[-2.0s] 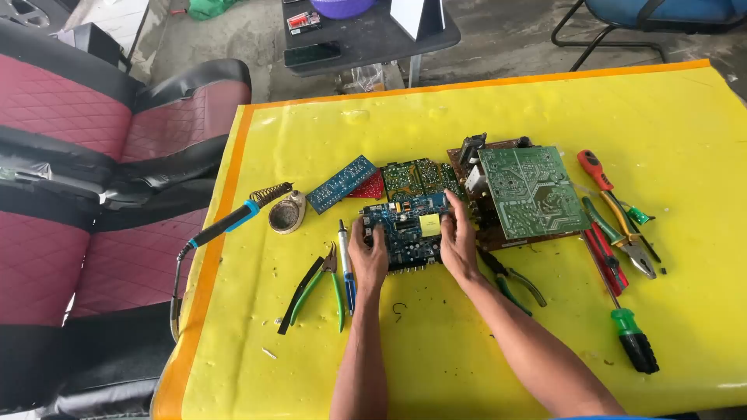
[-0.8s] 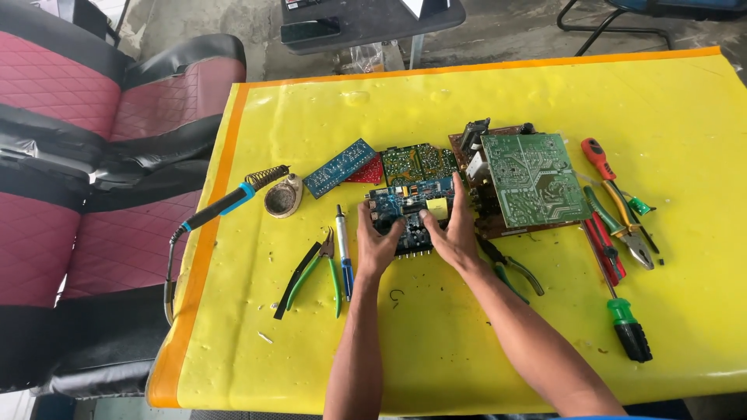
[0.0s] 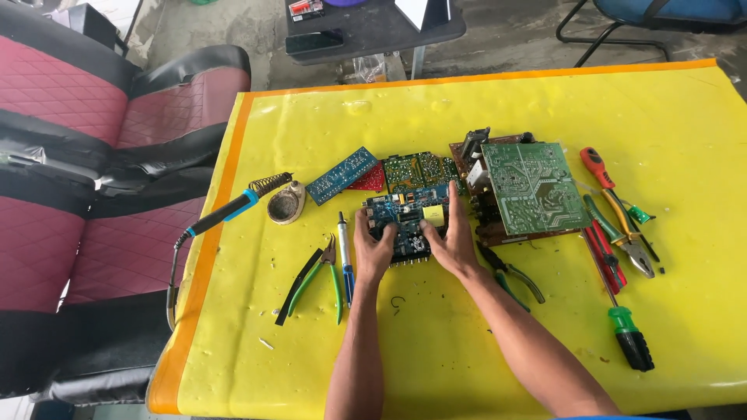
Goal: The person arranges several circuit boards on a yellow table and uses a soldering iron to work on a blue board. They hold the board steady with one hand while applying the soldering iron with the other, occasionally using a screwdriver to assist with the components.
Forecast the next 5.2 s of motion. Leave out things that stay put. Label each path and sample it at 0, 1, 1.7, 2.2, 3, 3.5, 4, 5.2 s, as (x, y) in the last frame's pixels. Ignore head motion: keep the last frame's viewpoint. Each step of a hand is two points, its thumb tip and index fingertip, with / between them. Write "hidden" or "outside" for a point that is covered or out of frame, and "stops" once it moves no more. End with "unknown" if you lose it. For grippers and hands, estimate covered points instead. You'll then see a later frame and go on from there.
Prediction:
large brown circuit board: (490, 195) (490, 195) (490, 195) (490, 195) (490, 195) (502, 224) (502, 215) (525, 214)
large green circuit board: (535, 188) (535, 188) (535, 188) (535, 188) (535, 188) (548, 181) (554, 177) (587, 190)
right hand: (422, 221)/(453, 179) (434, 234)/(445, 177) (433, 219)/(446, 181) (431, 217)/(447, 186) (436, 230)/(448, 193) (467, 182)/(440, 155) (474, 191)/(449, 152) (493, 193)/(483, 158)

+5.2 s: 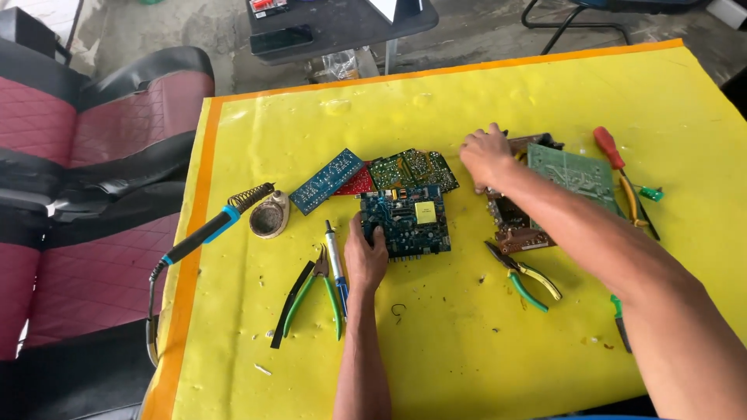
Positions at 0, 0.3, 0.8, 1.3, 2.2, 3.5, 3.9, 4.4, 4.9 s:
large brown circuit board: (516, 210) (525, 210) (526, 198) stops
large green circuit board: (574, 182) (581, 189) (582, 201) stops
left hand: (380, 228)/(361, 213) (378, 228)/(361, 212) (377, 227)/(362, 211) (379, 221)/(363, 207) (397, 231)/(362, 206) (401, 226)/(372, 213) (398, 226)/(369, 211) (389, 229)/(366, 203) (389, 225)/(366, 205)
right hand: (483, 190)/(471, 155) (477, 193)/(461, 162) (434, 222)/(445, 186) (426, 207)/(441, 190) (426, 228)/(448, 182) (425, 217)/(455, 188) (428, 220)/(457, 186) (432, 227)/(457, 181) (431, 223)/(452, 181)

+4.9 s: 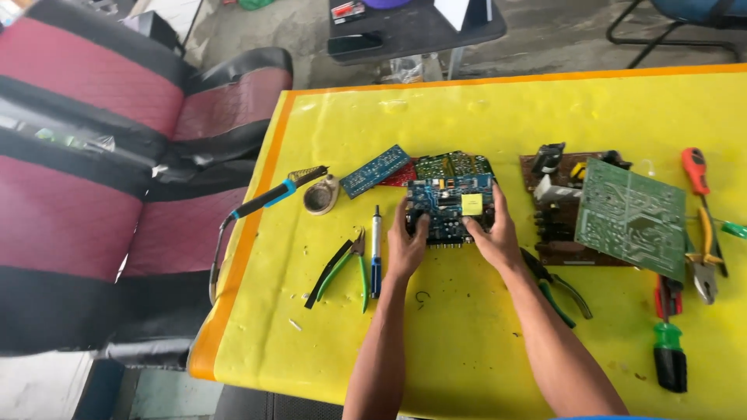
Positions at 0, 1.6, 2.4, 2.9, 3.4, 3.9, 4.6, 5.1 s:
right hand: (464, 218)/(491, 181) (454, 262)/(446, 277) unknown

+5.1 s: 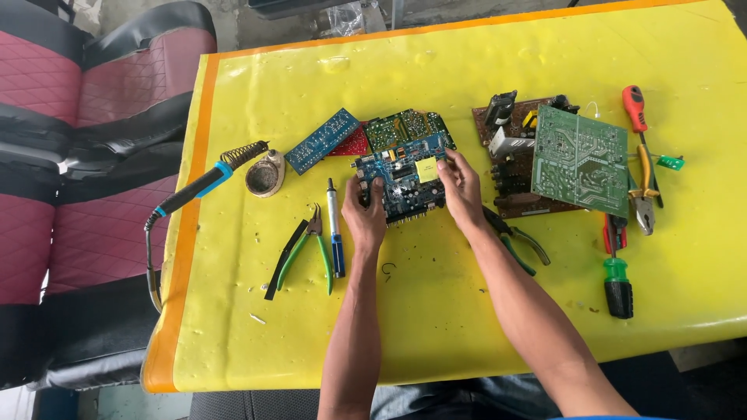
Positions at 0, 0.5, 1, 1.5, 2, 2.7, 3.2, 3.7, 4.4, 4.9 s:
blue circuit board with yellow transformer: (403, 178) (405, 179) (404, 185) (408, 185) (407, 189) (412, 204) (410, 199) (414, 187) (413, 206) (418, 202)
left hand: (377, 178)/(360, 173) (370, 182)/(362, 177) (372, 181)/(366, 174) (376, 180)/(373, 175) (378, 178)/(362, 173) (387, 185)/(367, 186) (385, 185)/(365, 180) (383, 214)/(379, 203) (386, 241)/(388, 231) (387, 212)/(378, 197)
right hand: (443, 165)/(438, 157) (447, 159)/(441, 168) (448, 159)/(439, 166) (453, 157)/(442, 175) (444, 163)/(441, 164) (430, 180)/(449, 159) (441, 177)/(454, 154) (462, 196)/(457, 195) (464, 231)/(454, 226) (469, 187)/(465, 169)

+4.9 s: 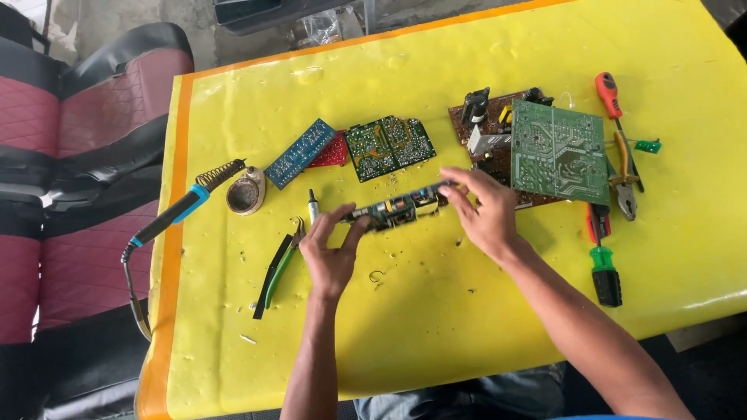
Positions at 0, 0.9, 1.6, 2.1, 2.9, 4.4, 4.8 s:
red-handled screwdriver: (615, 117) (615, 117) (615, 117) (615, 117) (615, 117) (672, 94) (695, 197)
left hand: (366, 220)/(355, 205) (350, 201)/(342, 186) (376, 208)/(353, 187) (360, 200)/(343, 179) (397, 251)/(386, 226) (366, 235)/(349, 223) (347, 233)/(321, 217)
right hand: (447, 187)/(440, 170) (426, 176)/(417, 165) (426, 218)/(433, 188) (434, 192)/(431, 180) (462, 217)/(449, 213) (666, 155)/(662, 146) (583, 174)/(580, 166)

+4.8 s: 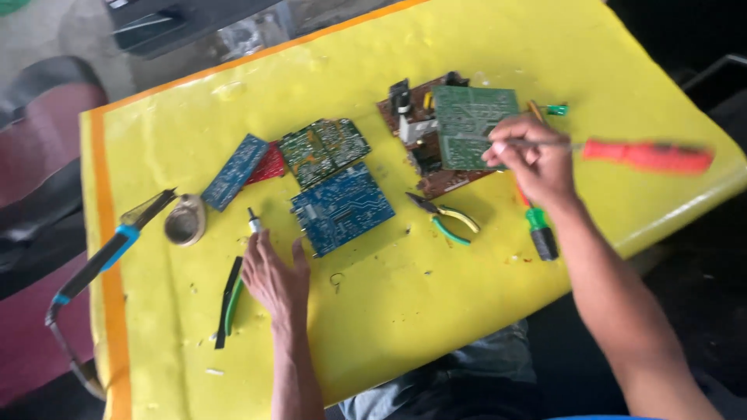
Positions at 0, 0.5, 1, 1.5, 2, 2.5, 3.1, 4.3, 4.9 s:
red-handled screwdriver: (587, 148) (414, 218) (428, 210) (412, 223) (416, 215) stops
blue and black soldering iron: (104, 259) (104, 259) (104, 259) (104, 259) (104, 259) (103, 260) (63, 288) outside hidden
left hand: (296, 242)/(266, 231) (277, 245)/(250, 244) (282, 249)/(255, 244) (260, 250)/(241, 249) (234, 255)/(218, 258) (107, 260)/(92, 273) (64, 272)/(57, 275) outside unknown
right hand: (496, 144)/(492, 137) (364, 197)/(354, 190) (379, 193)/(369, 192) (367, 199)/(364, 203) (372, 196)/(371, 202) (373, 199)/(367, 204) stops

